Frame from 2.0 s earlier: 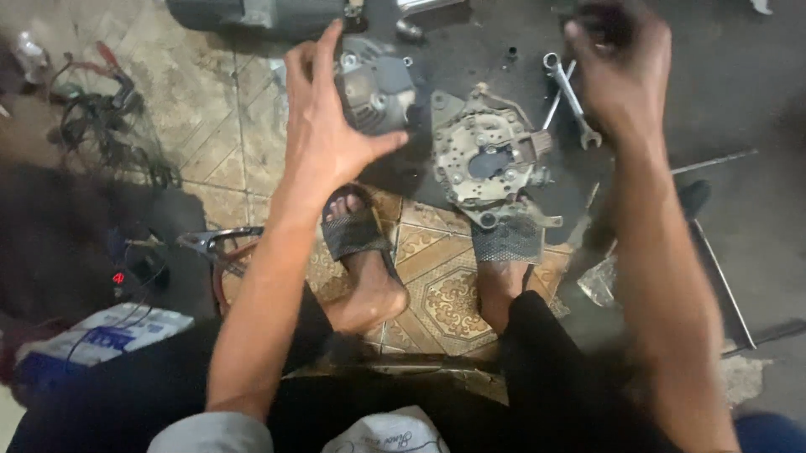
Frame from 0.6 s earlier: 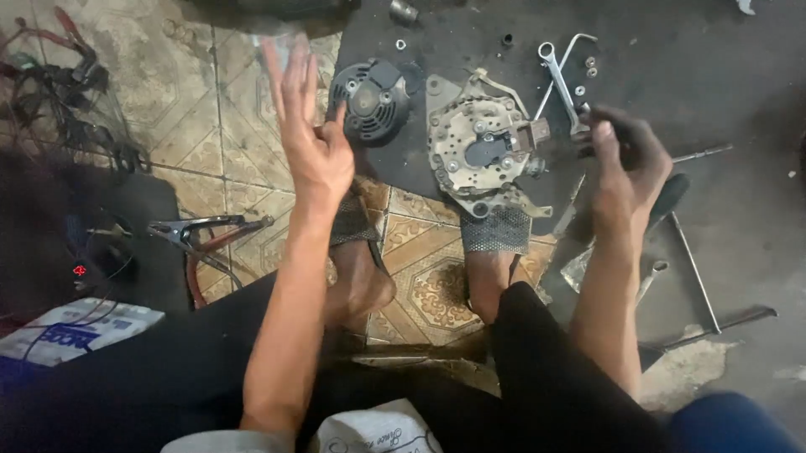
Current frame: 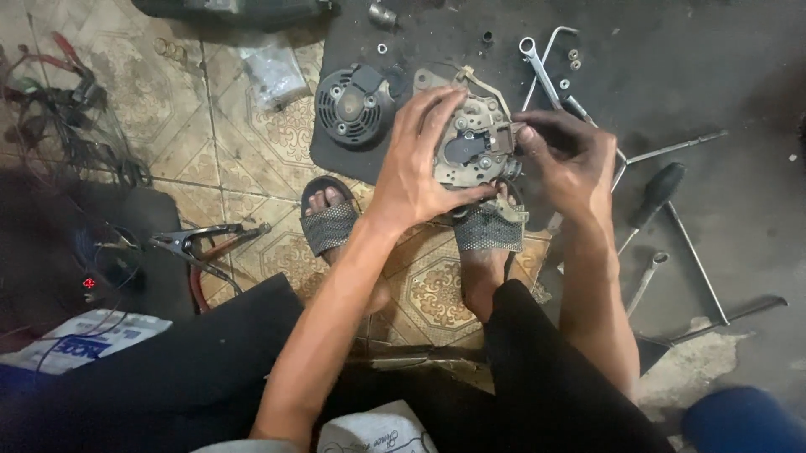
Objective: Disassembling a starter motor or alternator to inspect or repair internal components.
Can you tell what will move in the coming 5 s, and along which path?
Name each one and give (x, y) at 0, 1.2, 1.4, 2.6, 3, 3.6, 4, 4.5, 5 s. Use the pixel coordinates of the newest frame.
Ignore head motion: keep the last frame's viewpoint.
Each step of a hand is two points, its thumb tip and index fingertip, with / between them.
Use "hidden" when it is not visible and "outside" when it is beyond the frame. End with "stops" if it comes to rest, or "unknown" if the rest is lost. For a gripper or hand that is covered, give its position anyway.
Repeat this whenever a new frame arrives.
small terminal insulator bushing: (513, 166) (544, 175) (522, 176) (513, 170) (519, 169) (514, 164) stops
right hand: (516, 138)/(519, 117) (557, 173)/(553, 168) (539, 176)/(535, 169) (517, 186)/(530, 161) (533, 176)/(539, 160) (520, 180)/(528, 156) (513, 178)/(524, 163) (510, 169)/(522, 153) (514, 171)/(525, 150)

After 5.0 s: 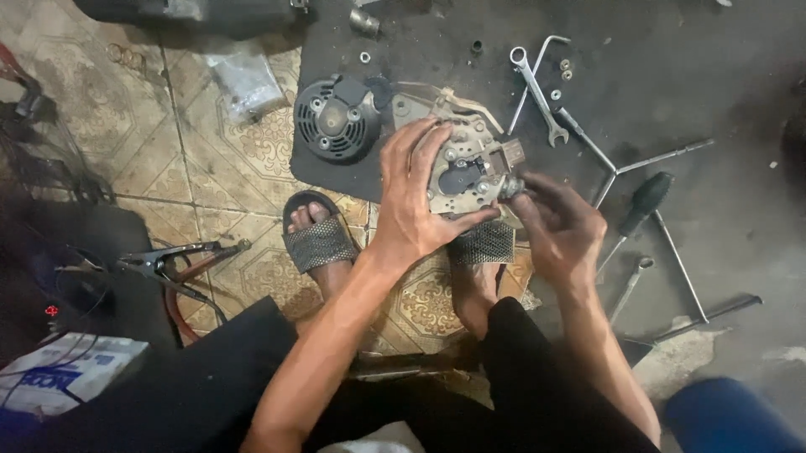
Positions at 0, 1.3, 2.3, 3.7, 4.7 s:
small terminal insulator bushing: (511, 186) (512, 180) (510, 184) (447, 49) (447, 49)
left hand: (501, 210)/(453, 127) (499, 211)/(441, 124) (499, 212)/(445, 126) (372, 167)/(314, 116) (362, 159)/(297, 110)
right hand: (514, 201)/(525, 178) (503, 196)/(522, 169) (500, 194)/(519, 171) (485, 73)/(488, 42) (567, 18)/(580, 6)

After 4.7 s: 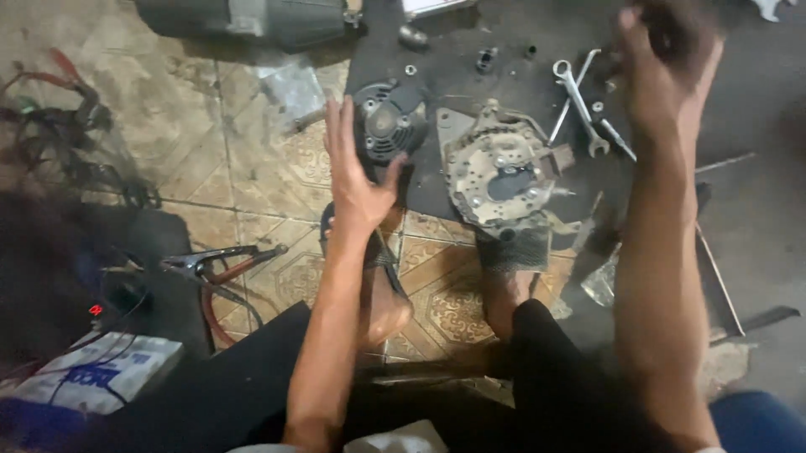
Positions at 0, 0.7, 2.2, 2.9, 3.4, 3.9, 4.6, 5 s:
alternator body: (501, 174) (504, 171) (503, 151) (496, 174) (487, 207) (487, 207) (488, 197) (479, 198)
black-handled screwdriver: (681, 228) (681, 228) (681, 228) (681, 228) (695, 225) (799, 260) (600, 307) (567, 292)
left hand: (406, 155)/(352, 103) (505, 232)/(491, 129) (446, 104)/(415, 101) (424, 155)/(411, 150) (403, 144)/(442, 112) (369, 153)/(388, 149) (431, 165)/(448, 141) (441, 167)/(439, 153)
right hand: (622, 27)/(633, 17) (553, 183)/(574, 135) (591, 166)/(602, 158) (575, 171)/(578, 154) (685, 221)/(727, 199) (774, 257)/outside (652, 298)/(692, 256) (606, 281)/(669, 275)

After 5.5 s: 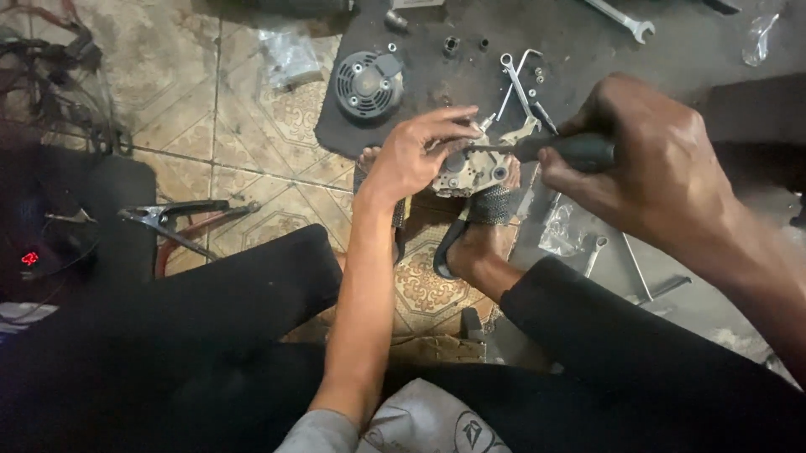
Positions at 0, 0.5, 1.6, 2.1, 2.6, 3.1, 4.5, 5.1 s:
alternator body: (466, 161) (471, 161) (477, 159) (484, 174) stops
black-handled screwdriver: (531, 148) (530, 151) (519, 150) (526, 155) (519, 160) (512, 158) hidden hidden
left hand: (459, 150)/(479, 135) (453, 152)/(476, 141) (462, 158)/(483, 146) (420, 121)/(430, 106) (383, 101)/(400, 92) (393, 101)/(410, 92) (485, 196)/(499, 156) (482, 187)/(503, 107)
right hand: (551, 159)/(586, 134) (541, 163)/(580, 136) (533, 173)/(551, 135) (521, 157)/(573, 122) (531, 161)/(548, 165) (528, 176)/(550, 171) (508, 152)/(490, 109) (486, 126)/(526, 102)

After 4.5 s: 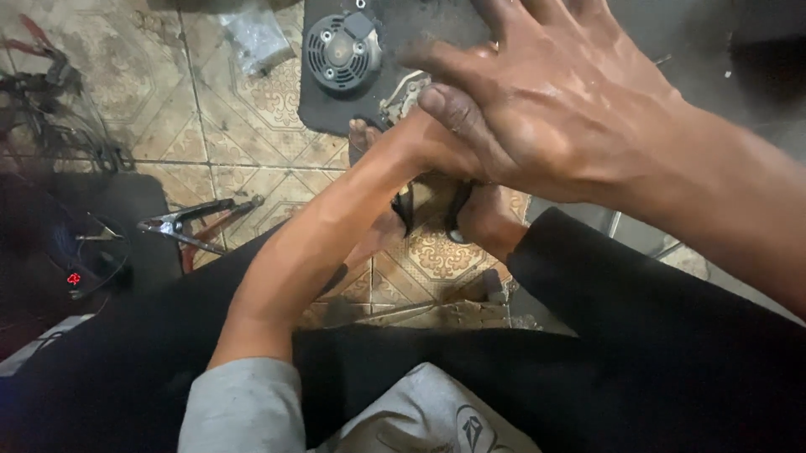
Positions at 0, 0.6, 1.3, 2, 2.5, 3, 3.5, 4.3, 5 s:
black-handled screwdriver: hidden hidden hidden (437, 116) (432, 110) hidden hidden (451, 117) (453, 108)
left hand: (463, 155)/(471, 108) (452, 146)/(458, 51) (400, 92)/(415, 40) (430, 126)/(451, 109) (437, 126)/(459, 94) (433, 115)/(440, 112) (430, 119)/(451, 104) (427, 126)/(461, 92) (426, 121)/(458, 102)
right hand: (438, 100)/(419, 54) (417, 75)/(458, 37) (493, 175)/(413, 36) (502, 162)/(447, 64) (462, 131)/(461, 72) (493, 158)/(428, 57) (444, 115)/(451, 68) (453, 119)/(454, 66) (479, 135)/(495, 68)

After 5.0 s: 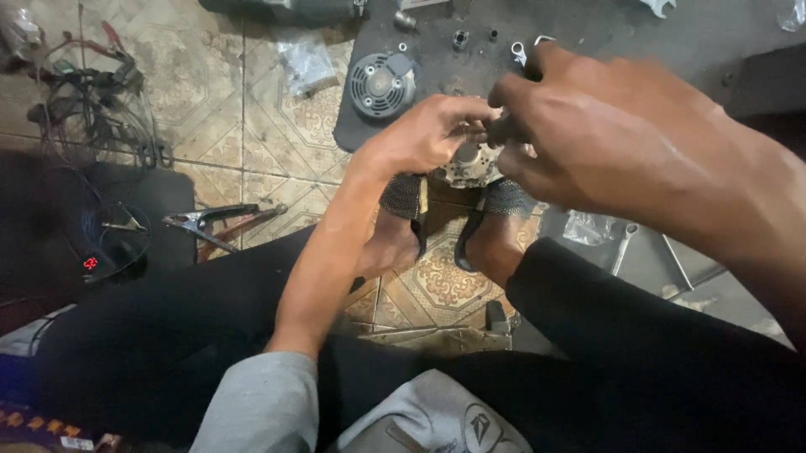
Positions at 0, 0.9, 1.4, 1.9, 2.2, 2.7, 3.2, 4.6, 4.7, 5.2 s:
black-handled screwdriver: (499, 130) (638, 20) (612, 54) (535, 102) (543, 90) (556, 98) (574, 84) (507, 135) stops
left hand: (462, 141)/(495, 128) (430, 68)/(437, 54) (440, 74)/(450, 71) (376, 98)/(369, 85) (394, 114)/(388, 102) (394, 117)/(391, 106) (388, 115)/(384, 106) (473, 155)/(474, 138) stops
right hand: (521, 154)/(539, 99) (602, 122)/(593, 119) (680, 78)/(692, 67) (572, 116)/(582, 81) (572, 101)/(582, 61) (584, 111)/(604, 73) (601, 94)/(620, 60) (520, 150)/(539, 110) (516, 151)/(534, 112) (510, 135)/(536, 107)

